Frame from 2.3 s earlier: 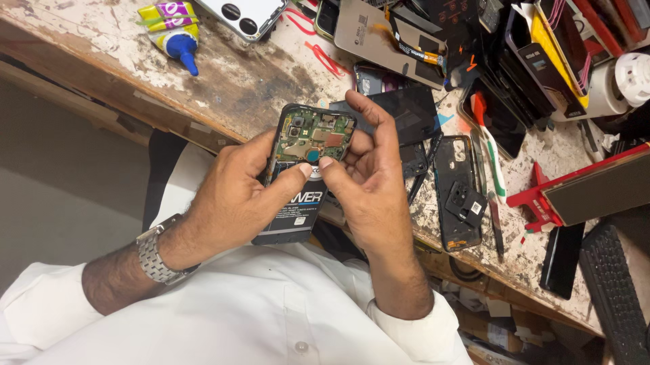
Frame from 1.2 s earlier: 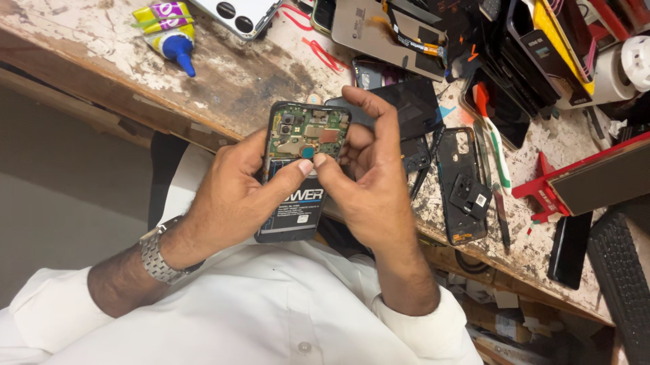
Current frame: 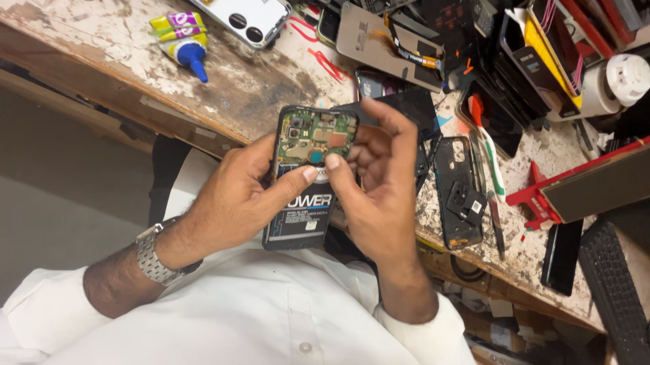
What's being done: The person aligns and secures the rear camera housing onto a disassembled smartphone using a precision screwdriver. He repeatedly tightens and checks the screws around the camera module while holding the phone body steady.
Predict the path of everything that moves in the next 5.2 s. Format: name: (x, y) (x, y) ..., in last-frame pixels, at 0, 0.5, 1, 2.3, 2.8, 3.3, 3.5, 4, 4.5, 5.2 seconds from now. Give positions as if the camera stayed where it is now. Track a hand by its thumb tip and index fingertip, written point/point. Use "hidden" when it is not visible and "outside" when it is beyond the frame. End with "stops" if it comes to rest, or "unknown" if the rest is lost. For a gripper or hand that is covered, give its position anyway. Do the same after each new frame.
disassembled smartphone with exposed battery: (308, 178) (308, 181) (311, 185) (316, 189) (316, 187) (315, 190) (317, 187) stops
left hand: (311, 173)/(324, 142) (314, 177)/(332, 145) (317, 183)/(331, 153) (320, 186)/(333, 161) (321, 182)/(338, 152) (319, 182)/(334, 157) (322, 183)/(336, 153) (321, 179)/(340, 153) (322, 181)/(337, 156) (322, 180)/(338, 146)
right hand: (330, 159)/(369, 103) (330, 174)/(335, 163) (337, 178)/(341, 169) (340, 189)/(344, 177) (340, 187)/(337, 175) (336, 191)/(334, 175) (334, 186)/(335, 172) (335, 184)/(341, 178) (334, 186)/(334, 172) (354, 175)/(380, 144)

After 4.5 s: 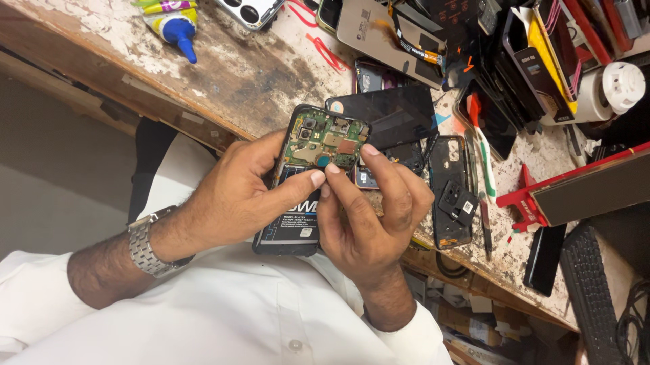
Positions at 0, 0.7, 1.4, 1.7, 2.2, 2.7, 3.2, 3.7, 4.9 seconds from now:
disassembled smartphone with exposed battery: (310, 181) (309, 178) (315, 177) (301, 145) (318, 151) (311, 147) (341, 128) (344, 135) (372, 191)
black rear camera housing with QR sticker: (458, 202) (458, 202) (458, 202) (458, 202) (458, 202) (458, 202) (458, 202) (458, 202) (492, 187)
left hand: (317, 177)/(333, 150) (316, 175)/(335, 140) (314, 183)/(337, 138) (298, 137)/(314, 112) (317, 144)/(331, 119) (311, 176)/(320, 126) (332, 154)/(346, 106) (343, 145)/(359, 105) (378, 186)/(390, 146)
right hand: (328, 181)/(329, 167) (349, 171)/(379, 140) (347, 158)/(393, 104) (318, 231)/(348, 166) (325, 217)/(342, 179) (334, 218)/(345, 186) (371, 240)/(395, 194) (470, 236)/(489, 203) (478, 222)/(508, 198)

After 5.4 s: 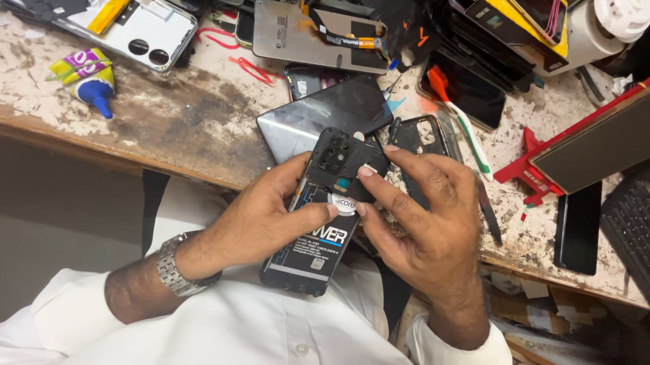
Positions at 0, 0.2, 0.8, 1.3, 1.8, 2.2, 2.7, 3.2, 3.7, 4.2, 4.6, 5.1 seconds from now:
disassembled smartphone with exposed battery: (321, 213) (321, 211) (321, 208) (315, 217) (301, 214) (300, 211) (303, 207) (302, 209) (294, 207) (296, 214) (294, 211) (300, 216)
black rear camera housing with QR sticker: (348, 165) (350, 163) (347, 162) (337, 175) (321, 167) (317, 163) (318, 155) (320, 162) (369, 158) (379, 167) (378, 173) (322, 185)
left hand: (330, 212)/(342, 168) (331, 210)/(343, 167) (318, 169)/(346, 162) (312, 184)/(341, 176) (310, 191)/(323, 172) (307, 189)/(320, 172) (301, 195)/(316, 154) (304, 199)/(318, 160) (293, 193)/(310, 153) (293, 193)/(314, 163) (297, 192)/(313, 161) (306, 201)/(315, 166)
right hand: (361, 208)/(365, 173) (363, 207)/(369, 172) (362, 207)/(364, 172) (377, 179)/(372, 166) (354, 192)/(353, 154) (349, 188)/(348, 164) (350, 183)/(370, 134) (341, 186)/(363, 150) (401, 166)/(415, 148) (409, 177)/(420, 153) (408, 185)/(421, 158) (359, 189)/(364, 172)

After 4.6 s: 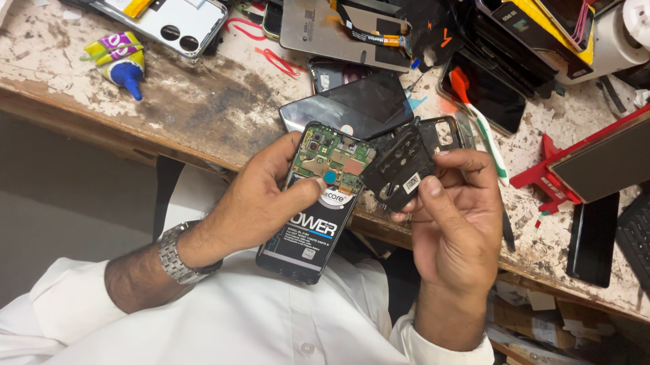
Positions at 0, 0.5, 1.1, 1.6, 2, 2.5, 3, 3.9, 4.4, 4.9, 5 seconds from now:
disassembled smartphone with exposed battery: (313, 203) (318, 207) (316, 209) (312, 211) (311, 213) (310, 221) (313, 225) (315, 227) (306, 220) (309, 188) (319, 187)
black rear camera housing with QR sticker: (399, 168) (342, 178) (341, 165) (338, 172) (336, 171) (337, 168) (335, 180) (337, 180) (325, 171) (318, 131) (339, 129)
left hand: (317, 183)/(333, 154) (326, 192)/(335, 159) (321, 193)/(333, 161) (319, 190)/(332, 159) (319, 193)/(333, 160) (315, 207)/(333, 167) (318, 215)/(333, 172) (317, 202)/(331, 185) (303, 195)/(319, 163) (303, 158)/(309, 106) (318, 163)/(308, 83)
right hand: (430, 181)/(444, 155) (380, 184)/(385, 167) (373, 173)/(381, 157) (371, 181)/(371, 163) (344, 200)/(367, 161) (345, 200)/(366, 161) (344, 210)/(354, 156) (371, 184)/(377, 153) (366, 176)/(366, 163) (321, 226)/(327, 211) (328, 223)/(332, 210)

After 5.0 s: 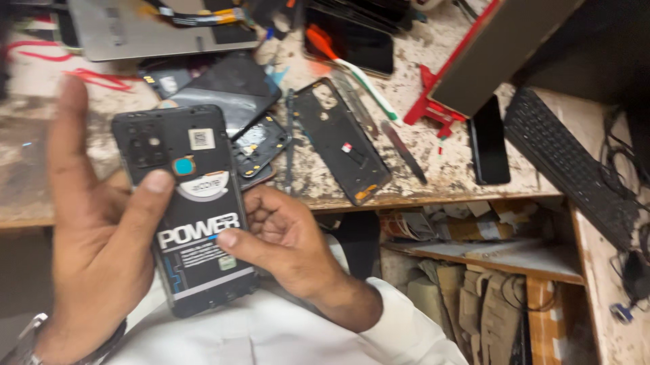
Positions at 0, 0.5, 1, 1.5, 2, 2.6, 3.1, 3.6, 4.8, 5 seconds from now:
disassembled smartphone with exposed battery: (190, 208) (184, 187) (103, 169) (90, 199) (93, 206) (112, 207) (207, 192) (236, 194) (129, 181) (127, 186)
black rear camera housing with QR sticker: (173, 142) (159, 116) (59, 92) (50, 127) (52, 136) (76, 137) (197, 125) (229, 129) (94, 108) (94, 116)
silver precision screwdriver: hidden hidden hidden hidden hidden (305, 34) (486, 76) (406, 103) (418, 91) (414, 89)
left hand: (160, 190)/(106, 104) (192, 188)/(143, 102) (106, 162)/(29, 73) (93, 194)/(30, 114) (95, 200)/(31, 125) (115, 201)/(59, 125) (212, 188)/(180, 109) (241, 193)/(219, 114) (135, 173)/(70, 82) (137, 181)/(72, 95)
right hand: (226, 236)/(227, 221) (245, 221)/(246, 194) (301, 62)/(289, 51) (289, 85)/(270, 65) (295, 89)/(268, 62) (309, 10)/(300, 1) (456, 71)/(486, 30) (391, 107)/(390, 87) (386, 98)/(411, 75) (401, 92)/(446, 53)

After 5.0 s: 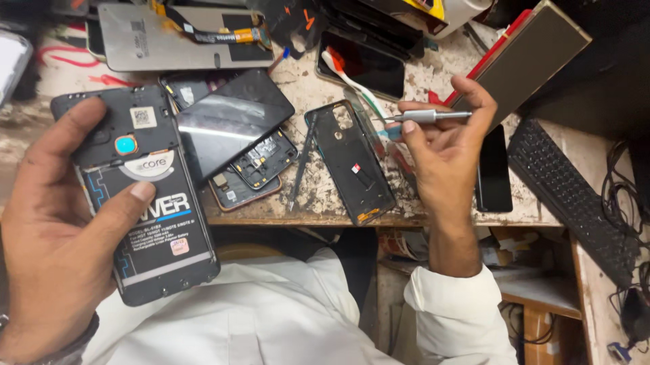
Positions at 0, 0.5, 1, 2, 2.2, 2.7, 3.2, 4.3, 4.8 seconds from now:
disassembled smartphone with exposed battery: (140, 193) (197, 179) (227, 180) (255, 162) (267, 169) (274, 173) (268, 173) (265, 182) (156, 116)
black rear camera housing with QR sticker: (117, 125) (186, 118) (224, 121) (241, 100) (261, 107) (270, 111) (263, 109) (261, 115) (97, 46)
silver precision screwdriver: (422, 117) (505, 151) (385, 171) (389, 168) (370, 175) (356, 181) (355, 184) (349, 186) (339, 183)
left hand: (150, 188)/(99, 103) (205, 184)/(173, 104) (233, 184)/(208, 110) (269, 162)/(276, 144) (281, 167)/(288, 148) (286, 166)/(289, 159) (281, 167)/(283, 160) (276, 173)/(285, 153) (190, 149)/(146, 63)
right hand: (410, 118)/(455, 84) (501, 142)/(538, 143) (375, 173)/(400, 157) (378, 172)/(424, 162) (358, 179)/(408, 171) (344, 187)/(388, 176) (342, 189)/(387, 179) (336, 184)/(386, 173) (329, 187)/(370, 172)

